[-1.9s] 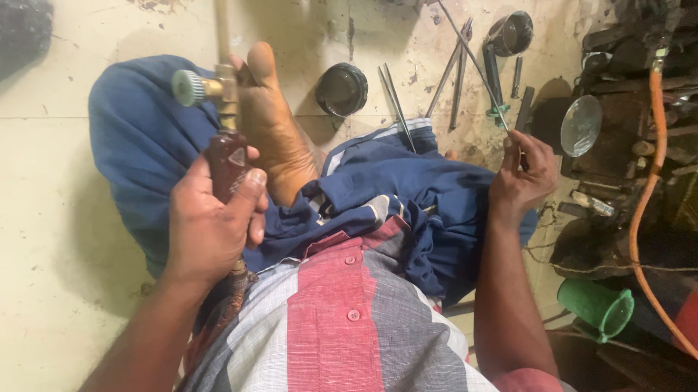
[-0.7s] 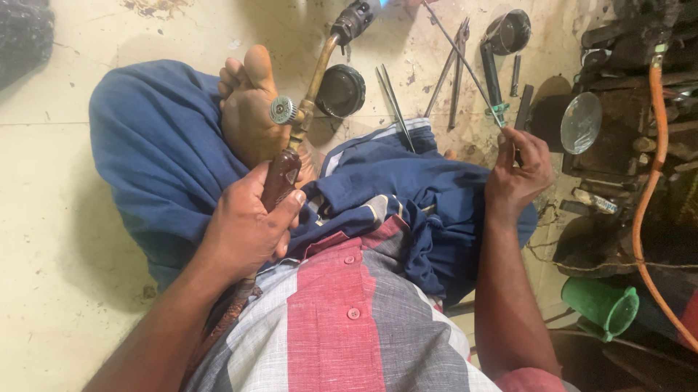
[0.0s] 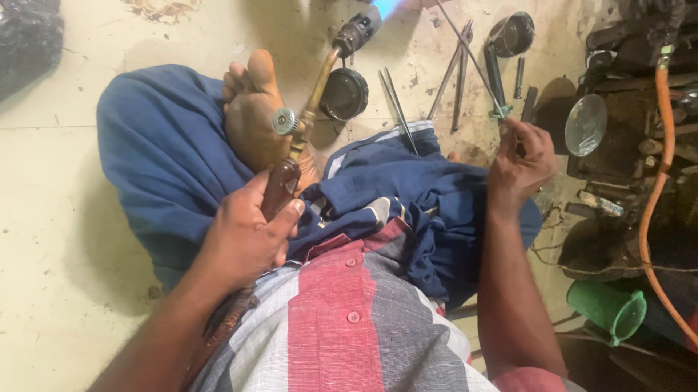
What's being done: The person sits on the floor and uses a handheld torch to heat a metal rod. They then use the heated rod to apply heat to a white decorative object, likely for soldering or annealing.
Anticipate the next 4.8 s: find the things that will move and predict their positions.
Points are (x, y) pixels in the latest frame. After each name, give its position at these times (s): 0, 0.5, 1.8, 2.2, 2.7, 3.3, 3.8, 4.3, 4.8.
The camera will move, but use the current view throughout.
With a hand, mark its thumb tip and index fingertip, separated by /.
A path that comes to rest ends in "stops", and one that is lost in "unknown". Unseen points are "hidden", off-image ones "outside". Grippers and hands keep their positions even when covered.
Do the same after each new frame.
brass gas torch with brown handle: (304, 124) (304, 123) (289, 118) (309, 125) (301, 119) (300, 120) (280, 112) (300, 124) (282, 118)

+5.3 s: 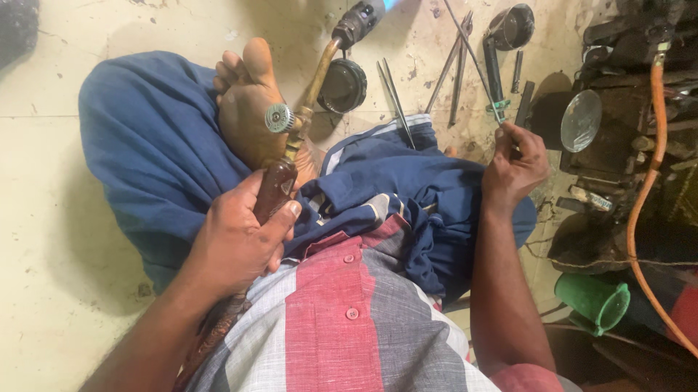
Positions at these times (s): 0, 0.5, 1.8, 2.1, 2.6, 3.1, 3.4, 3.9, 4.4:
brass gas torch with brown handle: (301, 121) (278, 108) (228, 104) (152, 77) (272, 143) (301, 133) (271, 122) (268, 109) (294, 117)
long thin metal rod: (474, 61) (474, 60) (475, 55) (479, 72) (478, 29) (483, 31) (485, 33) (482, 44) (502, 36)
left hand: (297, 206)/(299, 196) (286, 200)/(289, 183) (246, 202)/(247, 178) (190, 192)/(193, 164) (269, 217)/(266, 188) (282, 204)/(283, 176) (267, 201)/(267, 175) (273, 190)/(273, 167) (283, 195)/(287, 174)
right hand: (502, 132)/(506, 126) (502, 132)/(506, 126) (503, 133)/(507, 127) (512, 152)/(517, 145) (511, 135)/(515, 130) (511, 138)/(515, 131) (515, 137)/(518, 129) (516, 140)/(521, 135) (518, 141)/(522, 134)

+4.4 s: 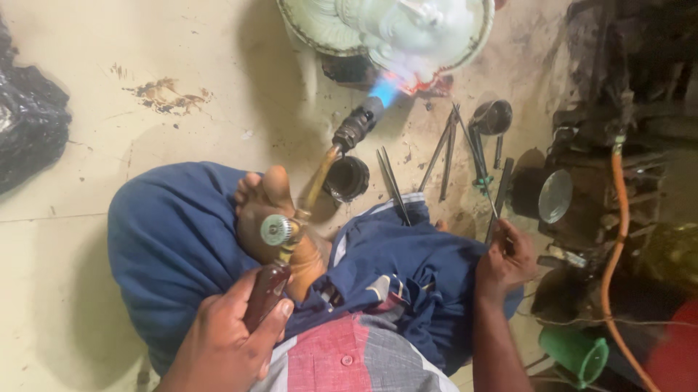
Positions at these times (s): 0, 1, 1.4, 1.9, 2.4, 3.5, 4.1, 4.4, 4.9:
brass gas torch with brown handle: (294, 229) (304, 227) (246, 216) (288, 246) (286, 237) (276, 229) (249, 223) (250, 223) (303, 233)
long thin metal rod: (479, 167) (474, 157) (427, 174) (442, 204) stops
steel tweezers: (394, 186) (394, 186) (394, 186) (381, 166) (414, 167) (432, 156) (429, 133) (427, 134) (431, 185)
left hand: (285, 309)/(288, 282) (302, 308)/(296, 287) (262, 316)/(261, 280) (287, 331)/(286, 296) (286, 326)/(285, 295) (287, 320)/(285, 291) (267, 312)/(266, 284) (266, 312)/(266, 283) (300, 312)/(297, 293)
right hand: (500, 226)/(503, 220) (495, 225)/(499, 221) (448, 228)/(447, 217) (382, 176)/(386, 177) (411, 178)/(415, 183) (425, 181)/(431, 169) (422, 154)/(427, 142) (420, 153)/(425, 141) (426, 207)/(436, 197)

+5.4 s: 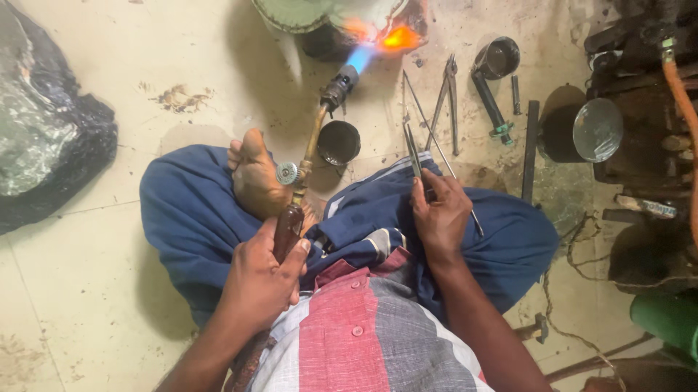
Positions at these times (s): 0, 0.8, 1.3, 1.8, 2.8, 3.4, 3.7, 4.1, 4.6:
brass gas torch with brown handle: (302, 174) (298, 177) (267, 167) (300, 186) (312, 193) (305, 191) (305, 188) (276, 181) (305, 189)
left hand: (308, 243)/(306, 231) (306, 249)/(302, 240) (290, 245)/(288, 229) (299, 249)/(296, 222) (307, 262)/(302, 259) (308, 256)/(303, 247) (307, 256)/(304, 242) (292, 249)/(289, 235) (307, 256)/(303, 242)
right hand: (417, 179)/(425, 168) (416, 177)/(424, 166) (420, 176)/(428, 168) (423, 179)/(431, 170) (422, 193)/(430, 186) (418, 187)/(425, 178) stops

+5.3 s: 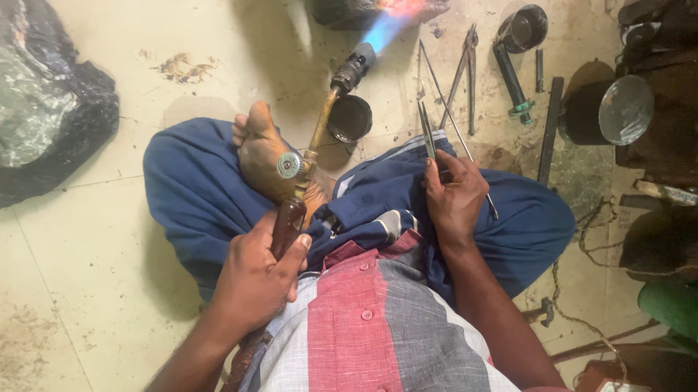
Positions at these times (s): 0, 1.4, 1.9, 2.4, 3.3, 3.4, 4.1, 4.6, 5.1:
brass gas torch with brown handle: (306, 166) (308, 161) (308, 160) (309, 159) (310, 159) (310, 159) (256, 144) (317, 178) (305, 172)
steel tweezers: (428, 135) (428, 135) (428, 135) (427, 136) (427, 138) (427, 137) (423, 152) (410, 139) (410, 139)
left hand: (308, 237)/(302, 228) (308, 234)/(305, 224) (309, 232)/(304, 221) (311, 232)/(306, 225) (311, 231)/(307, 222) (311, 232)/(306, 220) (272, 234)/(274, 209) (307, 256)/(304, 212) (310, 252)/(294, 248)
right hand: (430, 160)/(437, 151) (429, 161)/(438, 152) (430, 160)/(438, 152) (430, 161)/(438, 152) (429, 162)/(438, 154) (429, 161)/(438, 153) (422, 171)/(426, 147) (297, 254)/(287, 193) (276, 202)/(246, 162)

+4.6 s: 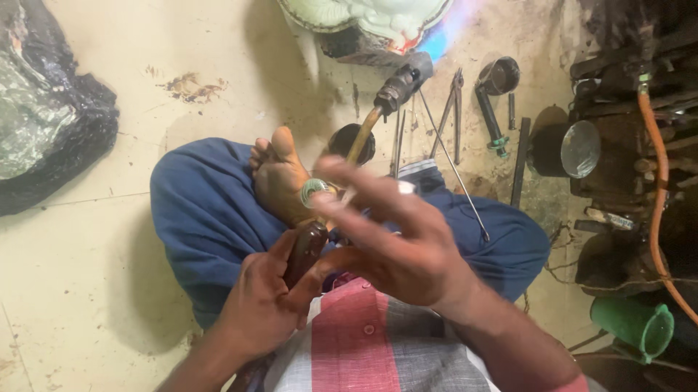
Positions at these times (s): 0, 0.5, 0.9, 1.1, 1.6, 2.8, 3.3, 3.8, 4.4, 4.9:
brass gas torch with brown handle: (336, 194) (322, 188) (209, 162) (199, 147) (191, 118) (197, 142) (194, 142) (189, 145) (188, 161) (189, 160)
long iron tongs: (452, 112) (452, 112) (452, 112) (466, 129) (461, 112) (519, 50) (510, 46) (503, 48) (506, 65) (474, 125)
white embossed deity face mask: (371, 13) (371, 13) (371, 13) (371, 13) (371, 13) (371, 13) (371, 13) outside outside outside
left hand: (326, 269)/(322, 226) (325, 265)/(309, 261) (242, 235)/(240, 214) (220, 213)/(224, 194) (211, 186)/(213, 171) (213, 211)/(219, 193) (213, 212)/(218, 194) (208, 215)/(213, 197) (207, 229)/(214, 210) (209, 226)/(215, 208)
right hand: (331, 266)/(330, 208) (313, 216)/(300, 178) (509, 137)/(509, 131) (462, 140)/(478, 132) (455, 128)/(467, 124) (552, 87)/(539, 50) (538, 86)/(526, 52) (524, 87)/(525, 54) (522, 111)/(504, 98) (484, 167)/(470, 136)

